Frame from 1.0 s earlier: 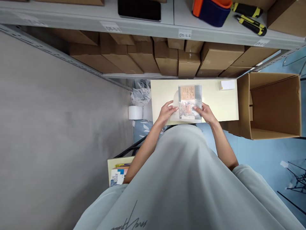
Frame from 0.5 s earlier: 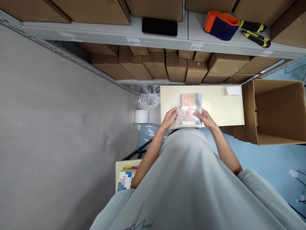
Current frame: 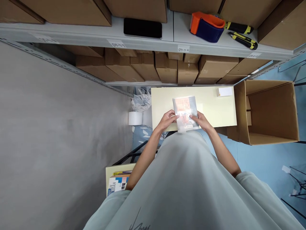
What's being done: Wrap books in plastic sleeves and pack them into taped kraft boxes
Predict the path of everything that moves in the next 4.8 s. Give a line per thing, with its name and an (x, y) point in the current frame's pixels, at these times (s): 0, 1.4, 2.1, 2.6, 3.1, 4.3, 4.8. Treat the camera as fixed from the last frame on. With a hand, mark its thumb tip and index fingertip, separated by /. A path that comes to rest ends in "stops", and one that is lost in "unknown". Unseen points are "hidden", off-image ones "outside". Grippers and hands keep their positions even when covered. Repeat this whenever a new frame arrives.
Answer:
book in a clear plastic sleeve: (185, 114) (192, 101) (176, 102) (158, 98) (159, 99) (161, 101) (161, 101)
left hand: (179, 116)/(177, 116) (184, 105)/(180, 104) (170, 106)/(167, 105) (152, 105)/(150, 102) (155, 104)/(152, 101) (146, 186)/(143, 175) outside
right hand: (190, 115)/(189, 114) (202, 106)/(199, 105) (182, 107)/(184, 107) (163, 101)/(166, 103) (164, 103)/(168, 103) (159, 174)/(153, 166) outside

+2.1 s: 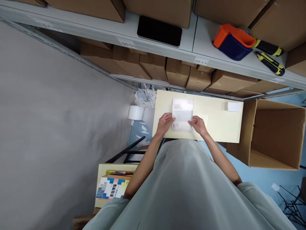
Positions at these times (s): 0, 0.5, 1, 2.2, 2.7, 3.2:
book in a clear plastic sleeve: (182, 114) (164, 104) (165, 104) (166, 106) stops
left hand: (176, 118)/(172, 115) (156, 110)/(155, 106) (160, 109)/(157, 105) (138, 212)/(137, 194) outside outside
right hand: (189, 121)/(190, 120) (168, 108)/(171, 109) (170, 109)/(173, 109) (154, 199)/(148, 185) outside outside

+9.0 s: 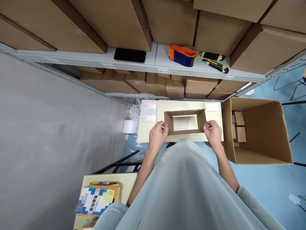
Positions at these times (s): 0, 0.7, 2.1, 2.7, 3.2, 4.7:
left hand: (167, 125)/(166, 129) (179, 134)/(176, 123) (174, 120)/(170, 117) (166, 121)/(168, 117) (178, 120)/(177, 115) (170, 115)/(168, 113)
right hand: (205, 124)/(206, 125) (195, 134)/(195, 127) (199, 121)/(201, 120) (194, 123)/(196, 121) (205, 122)/(207, 120) (197, 116)/(198, 115)

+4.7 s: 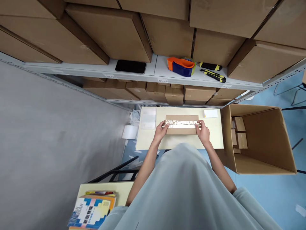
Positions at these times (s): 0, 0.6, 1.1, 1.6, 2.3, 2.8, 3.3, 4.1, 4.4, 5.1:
orange and blue tape dispenser: (181, 66) (181, 66) (181, 66) (181, 66) (181, 66) (181, 66) (178, 67) (183, 123) (184, 126) (182, 132)
left hand: (169, 124)/(167, 121) (166, 124)/(166, 121) (175, 121)/(173, 119) (174, 121)/(173, 120) (177, 121)/(175, 114) (177, 101)/(177, 95) (175, 78)/(176, 69) (179, 130)/(181, 127) (180, 132)/(181, 129) (172, 129)/(175, 127)
right hand: (196, 125)/(197, 123) (194, 128)/(194, 126) (201, 126)/(201, 124) (198, 120)/(198, 119) (196, 124)/(196, 121) (194, 97)/(195, 93) (178, 74)/(180, 67) (179, 129)/(181, 127) (180, 128)/(183, 130) (180, 140)/(184, 133)

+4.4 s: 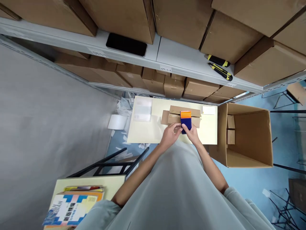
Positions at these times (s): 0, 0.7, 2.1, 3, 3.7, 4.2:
orange and blue tape dispenser: (186, 122) (185, 128) (182, 138) (177, 130) (186, 113) (184, 114)
left hand: (182, 128)/(182, 125) (177, 125)/(179, 122) (175, 134)/(179, 131) (167, 123)/(167, 125) (164, 111)/(163, 114) (164, 114)/(164, 115)
right hand: (183, 124)/(183, 126) (182, 137)/(185, 129) (180, 149)/(184, 141) (176, 138)/(181, 136) (185, 119)/(193, 121) (181, 119)/(191, 120)

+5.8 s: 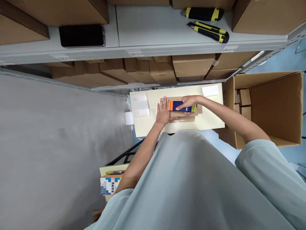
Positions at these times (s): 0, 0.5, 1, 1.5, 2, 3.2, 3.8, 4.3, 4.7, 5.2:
orange and blue tape dispenser: (182, 106) (192, 105) (219, 103) (210, 105) (213, 103) (140, 21) (151, 19) stops
left hand: (180, 116)/(168, 99) (179, 112)/(167, 99) (181, 116)/(167, 98) (182, 116)/(168, 98) (181, 117)/(168, 99) (155, 69)/(137, 31) (166, 94)/(153, 74) (179, 105)/(161, 99) (173, 104)/(166, 103) (165, 102)/(167, 104)
right hand: (173, 113)/(182, 111) (186, 112)/(191, 110) (217, 108)/(217, 107) (203, 109)/(208, 108) (208, 107)/(210, 105) (150, 34)/(147, 26) (170, 41)/(168, 16) (187, 104)/(200, 98) (192, 103)/(196, 97) unknown

